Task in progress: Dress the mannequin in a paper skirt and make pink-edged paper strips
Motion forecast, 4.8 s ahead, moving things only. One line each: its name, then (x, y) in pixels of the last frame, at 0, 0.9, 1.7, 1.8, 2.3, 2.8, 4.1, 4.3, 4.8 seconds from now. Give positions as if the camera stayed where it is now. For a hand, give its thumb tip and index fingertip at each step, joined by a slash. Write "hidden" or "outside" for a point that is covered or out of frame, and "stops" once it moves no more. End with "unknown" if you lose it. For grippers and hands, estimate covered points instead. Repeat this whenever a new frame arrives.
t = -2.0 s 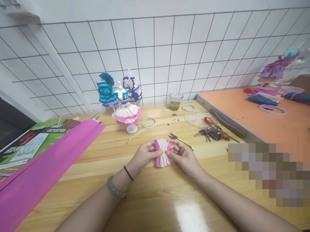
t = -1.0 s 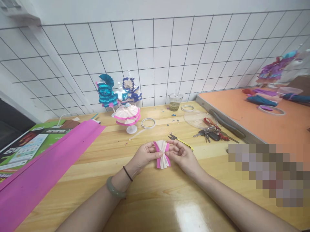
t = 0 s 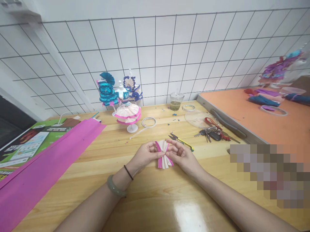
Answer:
pink-edged white paper strip: (161, 155) (163, 155) (165, 153) (164, 153) (164, 153) (165, 156) (164, 149) (164, 149) (166, 147)
left hand: (166, 154)/(167, 146) (167, 155)/(162, 142) (166, 155)/(165, 153) (166, 154)/(165, 154) (168, 154)/(167, 155) (168, 158)/(169, 150) (168, 150)/(166, 155) (167, 151)/(167, 155) (171, 155)/(171, 152)
right hand: (166, 153)/(166, 141) (167, 154)/(163, 142) (169, 153)/(167, 141) (168, 152)/(167, 140) (167, 152)/(167, 140) (167, 155)/(164, 143) (168, 148)/(171, 136) stops

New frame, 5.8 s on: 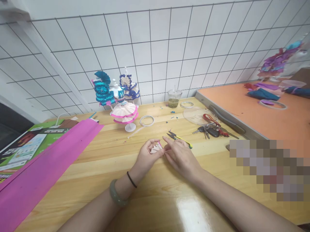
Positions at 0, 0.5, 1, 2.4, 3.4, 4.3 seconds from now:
pink-edged white paper strip: (158, 149) (162, 150) (161, 152) (159, 154) (163, 153) (162, 149)
left hand: (166, 150)/(160, 142) (162, 150)/(158, 140) (164, 150)/(159, 141) (163, 156)/(168, 152) (160, 154)/(166, 155) (162, 148)/(158, 139)
right hand: (167, 152)/(162, 138) (167, 152)/(163, 138) (167, 153)/(163, 143) (166, 154)/(162, 155) (166, 155)/(161, 146) (170, 150)/(166, 137)

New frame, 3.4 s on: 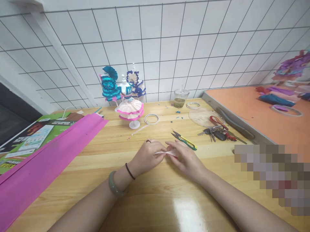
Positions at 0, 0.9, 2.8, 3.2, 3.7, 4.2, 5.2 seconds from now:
pink-edged white paper strip: (163, 153) (165, 147) (170, 140) (169, 141) (166, 144) (167, 149) (162, 149)
pink-edged white paper strip: (167, 153) (167, 148) (166, 142) (168, 141) (170, 146) (172, 150) (176, 143)
left hand: (164, 153)/(170, 154) (166, 147)/(163, 138) unknown
right hand: (170, 154)/(166, 145) (174, 150)/(172, 136) (177, 146)/(179, 133) (178, 145)/(181, 132) (175, 150)/(177, 135) (174, 145)/(168, 145) (176, 144)/(177, 131)

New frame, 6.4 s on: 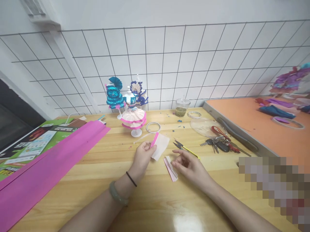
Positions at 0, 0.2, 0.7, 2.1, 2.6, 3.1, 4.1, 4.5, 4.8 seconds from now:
pink-edged white paper strip: (160, 146) (159, 147) hidden (175, 159) (176, 163) (175, 162) (168, 155) (162, 157) (162, 155)
pink-edged white paper strip: (170, 169) (170, 169) (170, 160) (177, 160) (178, 164) (177, 163) (172, 167) (168, 171) (167, 161)
left hand: (159, 145)/(156, 144) (157, 146)/(152, 139) (175, 156)/(174, 163) (174, 159)/(171, 159) (168, 151)/(172, 157) (169, 151)/(175, 155) (169, 165)/(169, 151) (156, 152)/(154, 148) (157, 157)/(156, 153)
right hand: (172, 163)/(172, 153) (171, 169)/(169, 155) (179, 159)/(178, 147) (176, 159)/(173, 153) (183, 165)/(175, 165) (184, 164)/(172, 165) (176, 157)/(175, 151) (173, 162)/(170, 154) (174, 155)/(173, 148)

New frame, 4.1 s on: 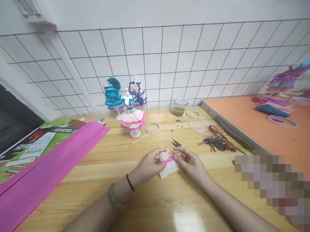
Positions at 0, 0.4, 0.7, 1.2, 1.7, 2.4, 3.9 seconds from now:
pink-edged white paper strip: (166, 155) (161, 157) (160, 155) (160, 160) (160, 160) (158, 158) (169, 134)
pink-edged white paper strip: (169, 168) (167, 174) (167, 166) (161, 161) (161, 161) (158, 160) (169, 134)
left hand: (167, 165)/(168, 151) (154, 153)/(153, 148) (156, 157)/(155, 153) (153, 150)/(155, 148) (155, 156)/(155, 151) (150, 151)/(153, 149) (149, 148)/(152, 147)
right hand: (173, 157)/(173, 151) (171, 162)/(168, 154) (172, 155)/(171, 148) (164, 150)/(162, 145) (165, 149)/(161, 146) (163, 167)/(156, 163) (172, 133)/(172, 130)

